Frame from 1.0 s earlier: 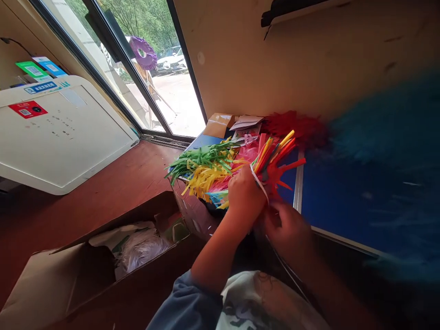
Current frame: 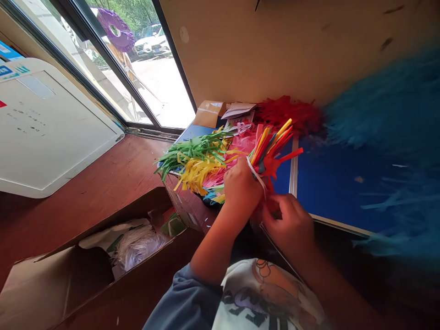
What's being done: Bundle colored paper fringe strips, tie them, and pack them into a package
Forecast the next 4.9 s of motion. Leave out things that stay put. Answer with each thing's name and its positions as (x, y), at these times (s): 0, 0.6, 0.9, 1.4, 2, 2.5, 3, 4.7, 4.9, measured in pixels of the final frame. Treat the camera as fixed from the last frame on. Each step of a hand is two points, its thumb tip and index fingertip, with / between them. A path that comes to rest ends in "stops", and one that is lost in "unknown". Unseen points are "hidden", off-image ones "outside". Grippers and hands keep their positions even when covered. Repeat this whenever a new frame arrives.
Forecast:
multicolored paper fringe bundle: (262, 169) (261, 169) (255, 169) (252, 169) (279, 186) (281, 190) (293, 191) (313, 209) (308, 212)
white string: (261, 183) (263, 183) (275, 189) (273, 192) (270, 197) (274, 199) (290, 200) (306, 200) (301, 204)
left hand: (257, 176)/(253, 168) (255, 174)/(252, 169) (250, 172)/(247, 169) (250, 171)/(245, 164) (277, 189)/(276, 179) (276, 192)/(276, 180) (297, 198)/(288, 186) (319, 239)/(294, 188) (306, 227)/(299, 204)
right hand: (265, 201)/(267, 200) (283, 203)/(280, 200) (325, 216)/(320, 213) unknown

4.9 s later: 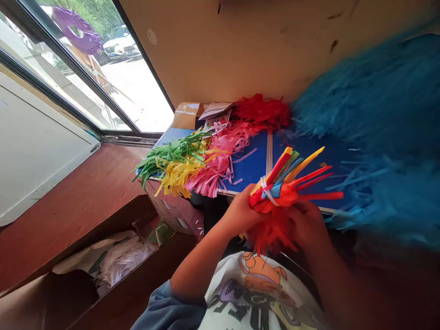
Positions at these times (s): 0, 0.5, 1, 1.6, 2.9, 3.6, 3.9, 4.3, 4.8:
multicolored paper fringe bundle: (275, 200) (268, 207) (280, 232) (271, 202) (253, 195) (258, 194) (267, 197) (273, 210) (275, 200)
white string: (269, 193) (263, 201) (275, 220) (279, 193) hidden hidden (274, 190) (307, 187) (292, 192)
left hand: (274, 214)/(268, 194) (271, 224)/(276, 204) (279, 240)/(286, 222) (265, 206)/(260, 202) (253, 198)/(249, 192) (256, 198)/(246, 197) (262, 201)/(255, 202) (265, 212)/(259, 210) (275, 205)/(265, 201)
right hand: (279, 202)/(278, 197) (298, 206)/(294, 208) (291, 198)/(289, 200) (289, 215)/(290, 224) unknown

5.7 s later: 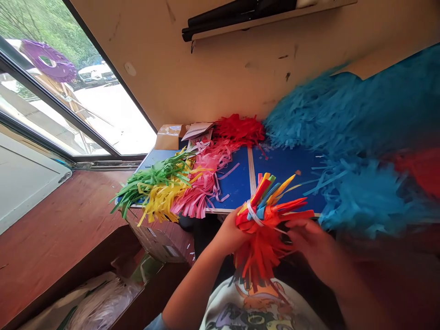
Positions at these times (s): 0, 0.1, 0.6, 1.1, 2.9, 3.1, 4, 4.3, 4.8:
multicolored paper fringe bundle: (260, 223) (258, 223) (257, 240) (270, 250) (281, 276) (272, 259) (274, 256) (261, 229) (274, 252)
white string: (254, 214) (252, 215) (269, 234) hidden (289, 273) (285, 256) (280, 253) (276, 223) (276, 224)
left hand: (266, 230)/(262, 210) (262, 231)/(258, 210) (244, 238)/(250, 234) (262, 251)/(260, 235) (262, 274)/(263, 262) (258, 264)/(263, 252) (259, 257)/(262, 245) (251, 234)/(253, 225) (262, 251)/(261, 242)
right hand: (288, 228)/(284, 229) (286, 232)/(279, 231) (281, 208)/(284, 216) unknown

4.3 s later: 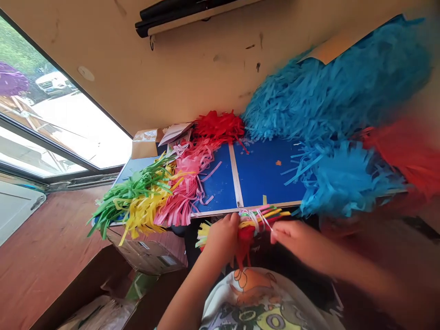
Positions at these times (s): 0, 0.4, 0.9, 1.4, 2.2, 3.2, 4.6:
multicolored paper fringe bundle: (245, 227) (257, 250) (247, 227) (261, 265) (252, 258) (253, 245) (274, 272)
white string: (257, 221) (257, 221) (258, 222) (268, 262) hidden (266, 244) (287, 273)
left hand: (236, 234)/(238, 225) (246, 251)/(245, 242) (236, 234)/(237, 225) (247, 264)/(250, 251) (243, 256)/(243, 248) (241, 249)/(245, 238) (263, 266)/(266, 256)

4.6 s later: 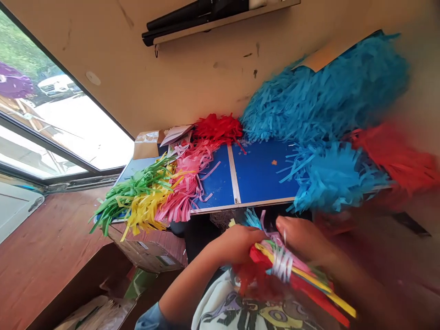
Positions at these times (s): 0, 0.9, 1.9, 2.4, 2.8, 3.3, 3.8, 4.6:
multicolored paper fringe bundle: (269, 261) (270, 252) (279, 245) (260, 216) (271, 242) (258, 222) (264, 226) (250, 226)
white string: (282, 263) (284, 264) (276, 230) (272, 212) (278, 247) (271, 221) (272, 219) (256, 221)
left hand: (259, 256)/(262, 247) (256, 250)/(261, 242) (265, 242)/(268, 234) (253, 220)/(252, 213) (256, 237)/(258, 228) (250, 228)/(251, 217) (256, 225)/(255, 222) (246, 224)/(246, 221)

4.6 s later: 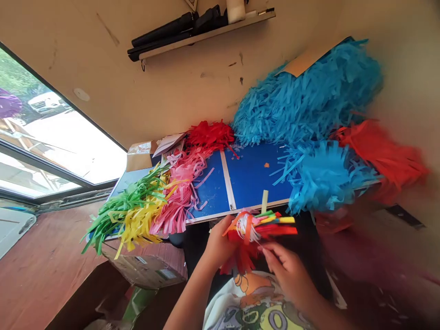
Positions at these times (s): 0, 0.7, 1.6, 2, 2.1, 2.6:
multicolored paper fringe bundle: (245, 234) (260, 238) (254, 229) (256, 232) (251, 228) (248, 239)
white string: (250, 228) (279, 243) (265, 225) (261, 223) (255, 221) (248, 222)
left hand: (240, 232)/(240, 229) (248, 237)/(255, 232) (240, 232)/(245, 220) (249, 232)/(248, 228) (248, 229)/(246, 223) (252, 241)/(253, 216)
right hand: (262, 249)/(255, 253) (280, 238)/(283, 247) (286, 243)/(288, 240) (269, 234)/(268, 240) (269, 245)/(262, 248) (272, 228)/(274, 235)

